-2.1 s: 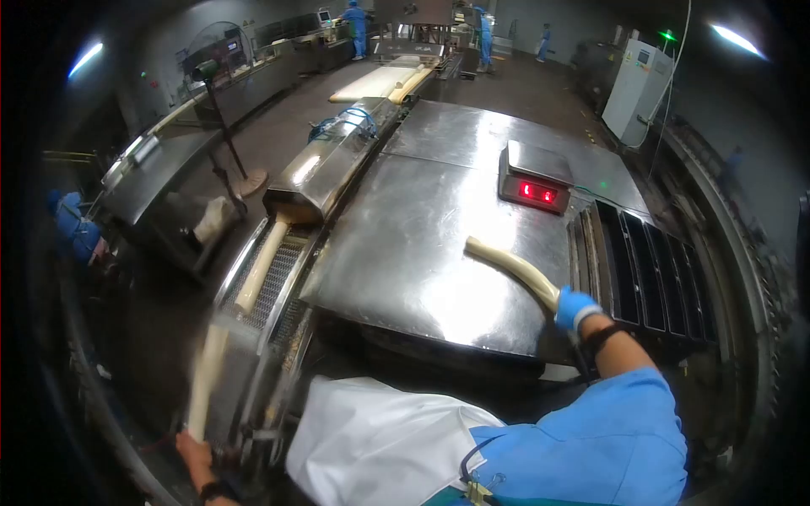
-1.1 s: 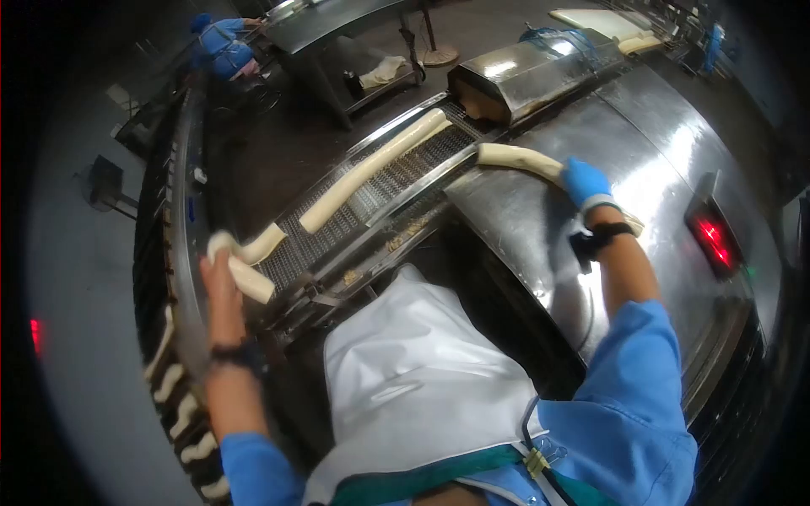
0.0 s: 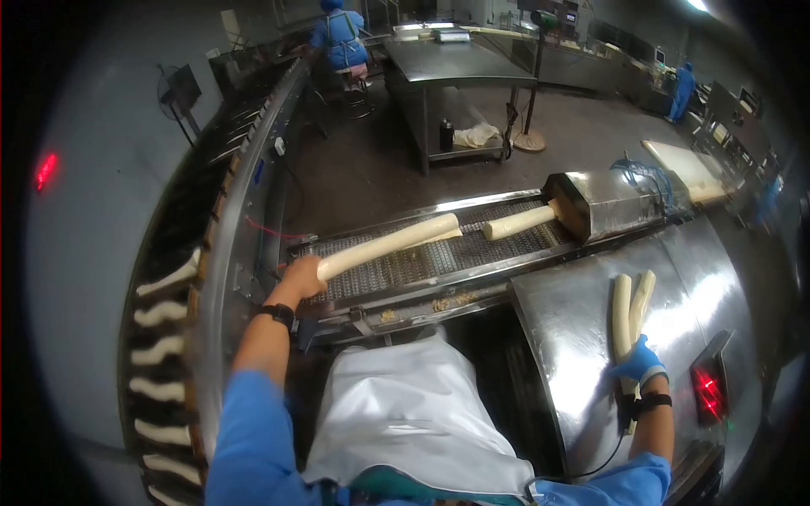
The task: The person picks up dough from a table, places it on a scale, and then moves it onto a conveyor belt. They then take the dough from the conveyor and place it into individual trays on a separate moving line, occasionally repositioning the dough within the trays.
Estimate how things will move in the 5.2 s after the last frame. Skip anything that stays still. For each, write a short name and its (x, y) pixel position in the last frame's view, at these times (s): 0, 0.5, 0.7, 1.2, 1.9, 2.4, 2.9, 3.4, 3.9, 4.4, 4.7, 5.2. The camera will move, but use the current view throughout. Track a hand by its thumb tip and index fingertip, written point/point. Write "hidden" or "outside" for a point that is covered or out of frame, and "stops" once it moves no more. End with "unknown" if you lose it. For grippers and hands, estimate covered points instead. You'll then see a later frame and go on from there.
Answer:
long dough log: (638, 316) (634, 295) (631, 293) (625, 289) (624, 292) (621, 285) (622, 282) (623, 285) (626, 285) (627, 295) (622, 288) hidden
long dough log: (621, 323) (606, 311) (604, 309) (599, 307) (601, 307) (598, 304) (597, 304) (591, 311) (604, 301) (609, 318) (603, 315) (326, 196)
long dough log: (386, 244) (317, 224) (200, 175) (149, 265) (149, 265) (149, 265) (145, 340) (143, 372) (145, 494) stops
long dough log: (519, 223) (519, 223) (519, 223) (519, 223) (417, 206) (124, 228) (129, 456) stops
long dough log: hidden hidden hidden hidden (406, 246) (406, 246) (406, 246) (406, 246) (406, 246) (401, 230) (202, 219) (111, 446)
left hand: (323, 284)/(320, 265) (284, 179)/(292, 180) (195, 143)/(190, 151) (296, 204)/(300, 210) (372, 185)/(383, 187) (157, 184)/(161, 186) (174, 322)/(172, 325) (170, 356)/(169, 358) (306, 275)/(300, 249) (374, 243)/(361, 230) (234, 153)/(244, 152) (126, 418)/(135, 418)
right hand: (610, 375)/(644, 338) (601, 367)/(632, 323) (600, 366)/(629, 323) (595, 365)/(621, 324) (602, 367)/(623, 322) (599, 367)/(621, 327) (602, 364)/(610, 337) (588, 362)/(598, 341) (607, 361)/(625, 322) (625, 381)/(644, 360) (618, 342)/(619, 335) (271, 227)/(271, 229)

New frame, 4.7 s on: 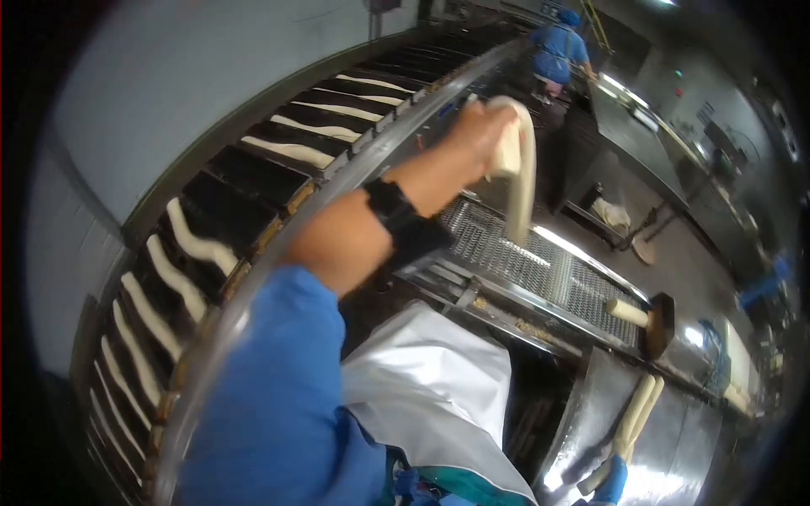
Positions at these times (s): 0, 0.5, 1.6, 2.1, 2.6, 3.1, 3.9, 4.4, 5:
long dough log: (644, 415) hidden hidden hidden hidden hidden hidden (602, 87) (661, 261)
long dough log: (630, 417) (555, 198) (231, 185) (231, 185) (231, 185) (231, 185) (231, 185) hidden hidden
long dough log: (521, 152) (178, 234) (210, 237) (190, 243) (178, 236) (168, 222) hidden hidden hidden
long dough log: (628, 312) hidden (579, 232) (574, 143) (389, 68) (360, 102) (352, 100) (351, 101) (370, 94)
long dough log: hidden hidden hidden hidden hidden hidden (574, 75) (367, 106) (367, 106)
black baking tray: hidden hidden hidden hidden (376, 94) (376, 94) (382, 82) (385, 80) (409, 77)
left hand: (512, 112)/(513, 116) (201, 222)/(208, 228) (196, 201)/(189, 195) (172, 220)/(166, 229) (179, 251)/(173, 255) (181, 216)/(170, 217) (429, 93)/(418, 102) stops
right hand: (621, 447)/(622, 445) (580, 206)/(550, 200) (551, 220)/(555, 213) (567, 131)/(566, 130) (489, 26)/(481, 21) (571, 155)/(568, 153) (584, 64)/(584, 61) (513, 38)/(505, 33) (658, 256)/(668, 260)

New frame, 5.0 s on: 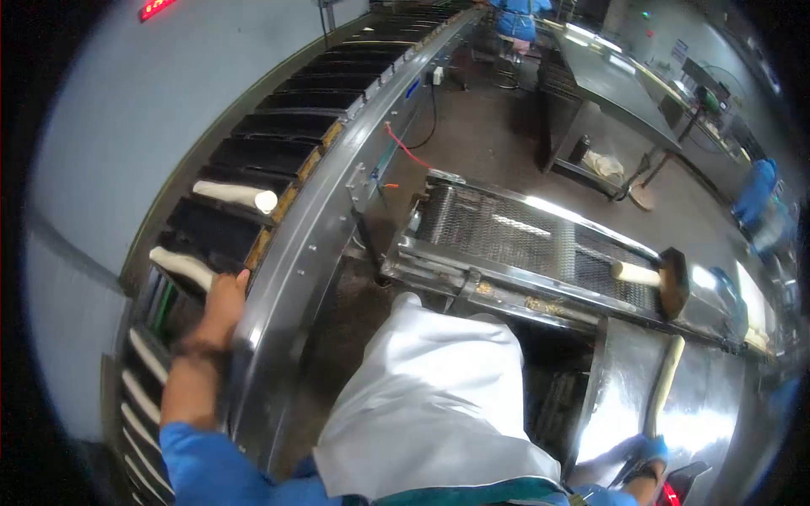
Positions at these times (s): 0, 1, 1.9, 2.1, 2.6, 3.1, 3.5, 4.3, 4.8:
long dough log: (662, 390) (161, 212) (183, 260) (180, 274) (178, 285) stops
long dough log: (185, 267) (198, 238) (158, 323) stops
long dough log: (234, 195) (234, 195) (234, 195) (234, 195) (212, 244) (206, 249) (197, 247) stops
long dough log: (637, 275) (637, 275) (535, 141) (344, 83) (219, 208) stops
long dough log: hidden hidden hidden hidden (630, 283) (621, 277) (579, 151) (239, 176) (239, 176)
black baking tray: (190, 271) (183, 252) (133, 335) (133, 335) (133, 335) hidden hidden hidden hidden
left hand: (246, 273)/(234, 288) (263, 234)/(253, 249) (228, 272)/(220, 263) (227, 282)/(223, 264) (206, 287)/(211, 266) (218, 268)/(219, 257) (257, 259)/(251, 262) (248, 267)/(246, 250) (280, 197)/(272, 188)
right hand: (648, 431)/(661, 430) (381, 130)/(357, 116) (543, 97)/(542, 89) (392, 26)/(380, 13) (527, 206)/(521, 191) (600, 269)/(605, 262) (606, 121)/(607, 104) (581, 258)/(578, 246) (622, 299)/(621, 297)

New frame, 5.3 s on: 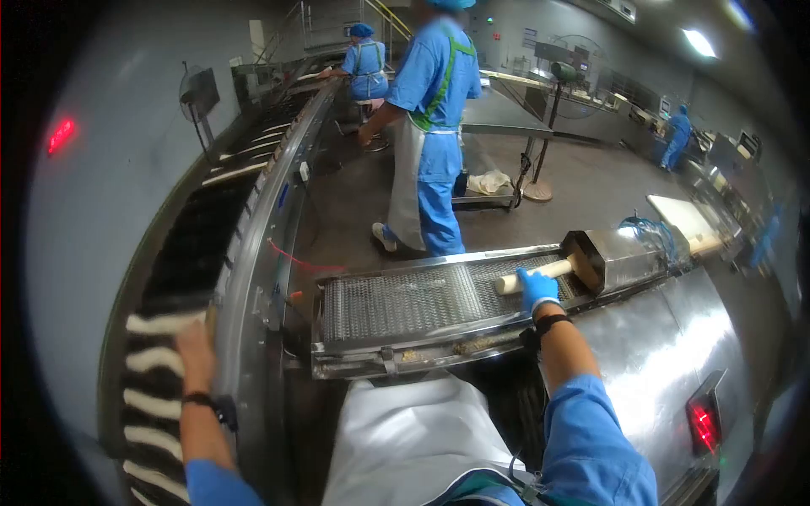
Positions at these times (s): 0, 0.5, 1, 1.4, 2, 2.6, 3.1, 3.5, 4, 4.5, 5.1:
long dough log: (535, 275) (517, 280) (379, 165) (181, 286) (181, 286) (181, 286) (180, 282) (182, 289) (152, 435) stops
long dough log: hidden hidden hidden hidden (500, 262) (500, 262) (500, 262) (493, 265) (452, 290) (156, 257) (199, 241)
long dough log: hidden hidden hidden hidden hidden hidden hidden hidden (559, 274) (559, 274) (534, 274)
left hand: (203, 334)/(199, 325) (200, 335)/(199, 327) (205, 333)/(206, 326) (206, 332)/(206, 325) (211, 315)/(196, 309) (213, 295)/(196, 284) (212, 278)/(209, 275) (217, 295)/(215, 288) (206, 334)/(205, 322) (198, 386)/(200, 373) (195, 437)/(191, 427)
right hand: (528, 290)/(522, 275) (489, 292)/(488, 284) (373, 120)/(374, 116) (255, 193)/(253, 176) (427, 312)/(428, 289) (432, 310)/(432, 286) (433, 310)/(437, 282) (438, 309)/(444, 278) (407, 295)/(408, 285) (207, 197)/(197, 182) (503, 272)/(500, 268)

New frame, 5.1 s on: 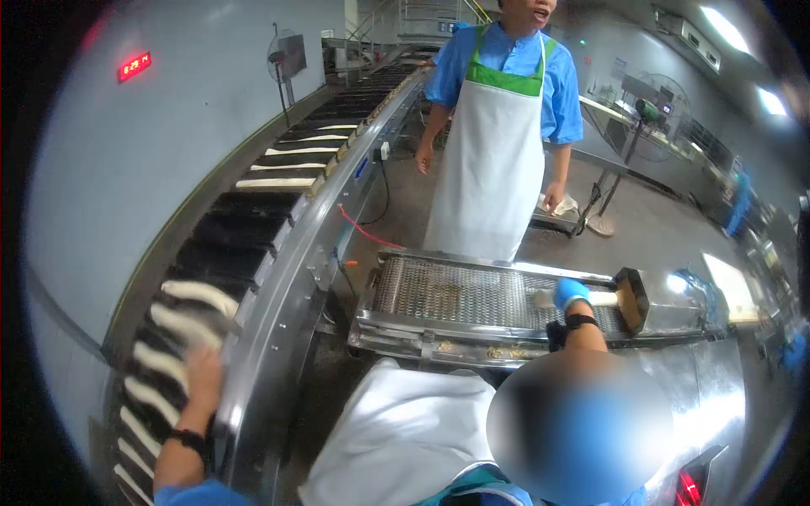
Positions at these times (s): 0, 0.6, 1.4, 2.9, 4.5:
long dough log: (185, 326) (165, 376) (161, 389) (164, 390) (116, 402)
long dough log: (201, 293) (201, 293) (201, 293) (201, 293) (135, 388)
long dough log: (582, 299) (544, 290) (163, 349) stops
long dough log: hidden hidden hidden (325, 182) (152, 382)
black baking tray: (186, 329) (165, 381) (161, 392) (166, 389) hidden
left hand: (217, 368)/(216, 358) (199, 421)/(197, 418) (194, 437)/(191, 430) (195, 430)/(194, 424) (150, 393)/(151, 386)
right hand: (555, 289)/(553, 285) (517, 275)/(524, 268) (325, 280)/(311, 261) (416, 154)/(394, 136) (584, 278)/(586, 277)

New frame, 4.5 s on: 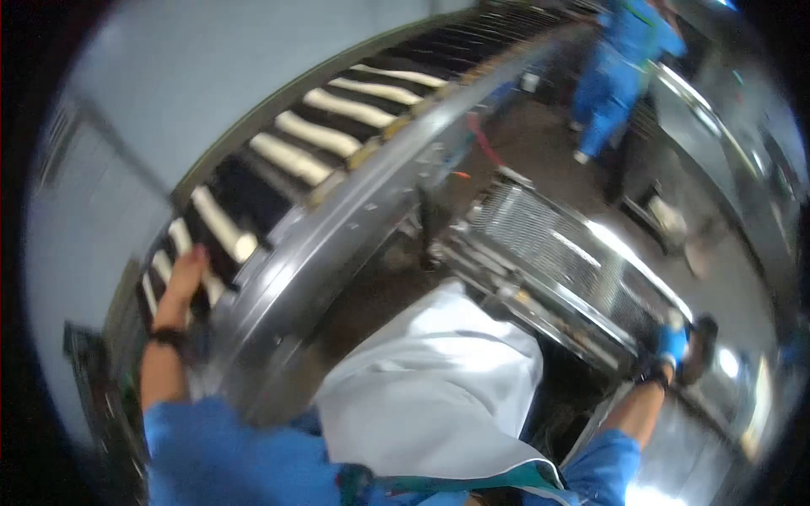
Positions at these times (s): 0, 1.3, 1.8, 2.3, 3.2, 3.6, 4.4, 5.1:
long dough log: hidden hidden hidden (682, 338) (671, 307) (658, 259) (684, 432) (727, 427)
black baking tray: hidden hidden (283, 138) (283, 138) (276, 177) (313, 129) (241, 174) (181, 216)
left hand: (207, 262)/(210, 254) (184, 269)/(184, 266) (193, 229)/(187, 224) (338, 168)/(335, 164) (281, 222)/(279, 213) (302, 202)/(294, 193) (231, 207)/(227, 212) (176, 251)/(180, 239)
right hand: (671, 314)/(673, 313) (592, 282)/(587, 249) (671, 321)/(670, 311) (664, 303)/(662, 291) (630, 291)/(630, 285) (611, 276)/(616, 265) (680, 488)/(679, 488) (397, 76)/(405, 75)

